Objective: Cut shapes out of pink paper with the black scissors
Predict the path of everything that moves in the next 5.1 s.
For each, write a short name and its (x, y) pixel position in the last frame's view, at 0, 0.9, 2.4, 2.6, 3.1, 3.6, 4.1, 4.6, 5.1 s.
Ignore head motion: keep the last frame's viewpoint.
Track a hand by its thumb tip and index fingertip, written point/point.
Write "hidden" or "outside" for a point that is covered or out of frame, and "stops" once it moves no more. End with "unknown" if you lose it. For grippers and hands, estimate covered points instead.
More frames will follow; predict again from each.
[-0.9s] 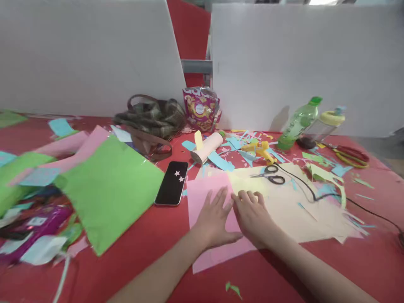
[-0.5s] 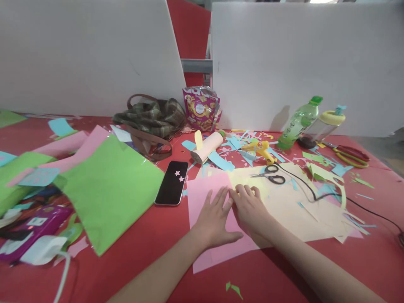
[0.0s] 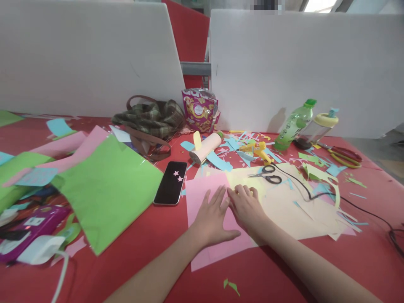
right hand: (231, 201)/(229, 191) (241, 220)/(237, 215) (257, 255)/(249, 248) (258, 263)/(254, 264) (254, 259)/(248, 246) (256, 261)/(252, 256) (253, 257)/(249, 252) (249, 244)/(244, 237) (237, 220)/(239, 216)

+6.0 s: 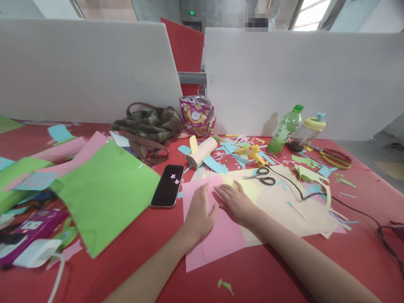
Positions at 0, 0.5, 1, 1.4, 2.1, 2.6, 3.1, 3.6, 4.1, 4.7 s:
pink paper sheet: (221, 224) (219, 226) (221, 227) (221, 227) (226, 227) (227, 214) (223, 217) stops
left hand: (212, 204)/(209, 185) (206, 200)/(207, 192) (209, 203)/(207, 196) (211, 202)/(207, 197) (217, 200)/(214, 196) (198, 194)/(199, 183) (210, 204)/(214, 194) (216, 206)/(218, 192) (217, 203)/(218, 191) (218, 207)/(217, 191)
right hand: (221, 204)/(214, 190) (224, 202)/(219, 199) (229, 200)/(225, 200) (223, 204)/(217, 198) (231, 199)/(224, 201) (248, 177)/(242, 177) (240, 188)/(237, 183) (241, 189)/(240, 191) (241, 191)/(239, 189) (244, 192)/(241, 188)

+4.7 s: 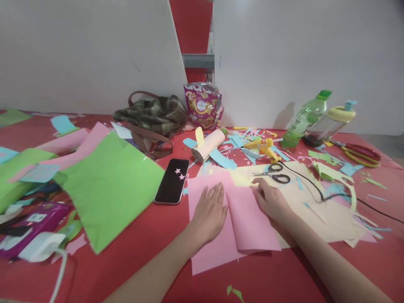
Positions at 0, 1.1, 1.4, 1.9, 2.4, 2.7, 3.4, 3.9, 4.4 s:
pink paper sheet: (230, 217) (219, 217) (219, 218) (220, 220) (220, 220) (220, 220) (222, 219) (224, 218) (233, 215)
pink paper half sheet: hidden (250, 202) (254, 204) (246, 192) (248, 195) (249, 195) (258, 174) (262, 160) (252, 155)
left hand: (227, 206)/(225, 188) (236, 226)/(227, 189) unknown
right hand: (256, 190)/(252, 186) (258, 188)/(255, 187) (260, 188)/(258, 185) (262, 189)/(261, 185) (262, 190)/(260, 190) (267, 197)/(263, 190) (283, 188)/(271, 180) (278, 189)/(274, 171) (272, 194)/(266, 175)

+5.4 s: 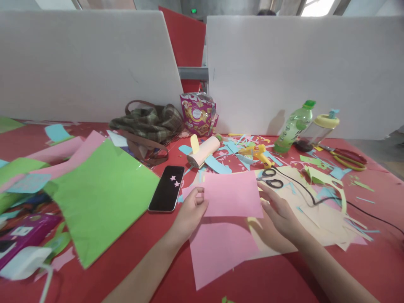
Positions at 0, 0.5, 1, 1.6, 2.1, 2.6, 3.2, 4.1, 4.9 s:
pink paper sheet: (232, 195) (236, 219) (237, 215) (236, 218) (236, 217) (240, 221) (242, 219) (240, 224) (239, 224)
left hand: (209, 201)/(208, 195) (232, 221)/(233, 207) (234, 226)/(236, 215) (229, 217)/(231, 225) (230, 218)/(231, 226) (232, 222)/(230, 233) (233, 220)/(235, 227) (227, 214)/(225, 228) (227, 214)/(229, 222)
right hand: (261, 202)/(254, 184) (243, 221)/(238, 195) (247, 216)/(244, 191) (245, 219)/(240, 195) (244, 221)/(240, 195) (241, 219)/(238, 208) (244, 216)/(241, 205) (241, 222)/(237, 213) (240, 223)/(237, 214)

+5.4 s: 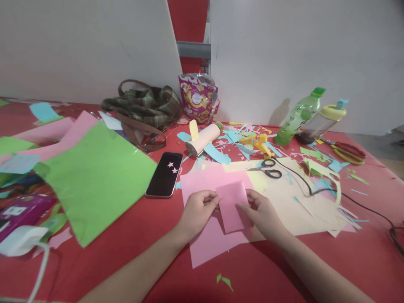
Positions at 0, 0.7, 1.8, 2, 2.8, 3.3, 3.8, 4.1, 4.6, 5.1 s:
pink paper sheet: (234, 206) (233, 207) (234, 206) (234, 206) (230, 206) (235, 219) (235, 223) (235, 221) (236, 196) (230, 207)
left hand: (223, 198)/(223, 204) (224, 198)/(221, 200) (223, 198)/(222, 200) (222, 197)/(222, 201) (218, 196)/(217, 198) (223, 202)/(220, 206) (224, 204)/(221, 208) (224, 202)/(219, 205) (220, 203)/(227, 201) (223, 200)/(212, 212)
right hand: (238, 202)/(234, 195) (237, 204)/(234, 196) (237, 203)/(234, 196) (238, 204)/(235, 199) (238, 203)/(244, 208) (242, 199)/(254, 211) (251, 192)/(248, 205) (250, 201)/(238, 200) (241, 203)/(241, 213) (239, 207)/(241, 212)

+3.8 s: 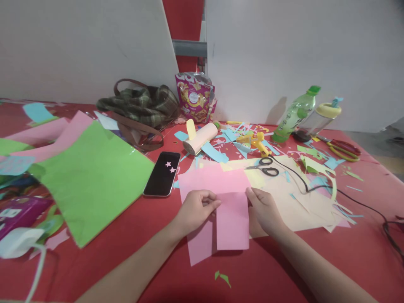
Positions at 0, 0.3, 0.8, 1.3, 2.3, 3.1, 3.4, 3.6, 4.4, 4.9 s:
pink paper sheet: (232, 221) (232, 218) (233, 194) (228, 205) (229, 214) (228, 217) (229, 214) (228, 211) (224, 206) (224, 208)
left hand: (221, 203)/(218, 206) (221, 201)/(216, 203) (217, 201)/(224, 199) (220, 198)/(209, 210) (220, 198)/(210, 208) (221, 202)/(207, 211) (221, 201)/(205, 211) (219, 199)/(207, 210) (218, 203)/(221, 193) (227, 216)/(226, 195)
right hand: (248, 190)/(246, 203) (247, 198)/(235, 198) (239, 201)/(239, 211) (236, 205)/(238, 209) (238, 200)/(245, 211) (237, 201)/(240, 202) (246, 191)/(246, 202) (239, 197)/(240, 199) (233, 204)/(231, 208) (229, 201)/(225, 196)

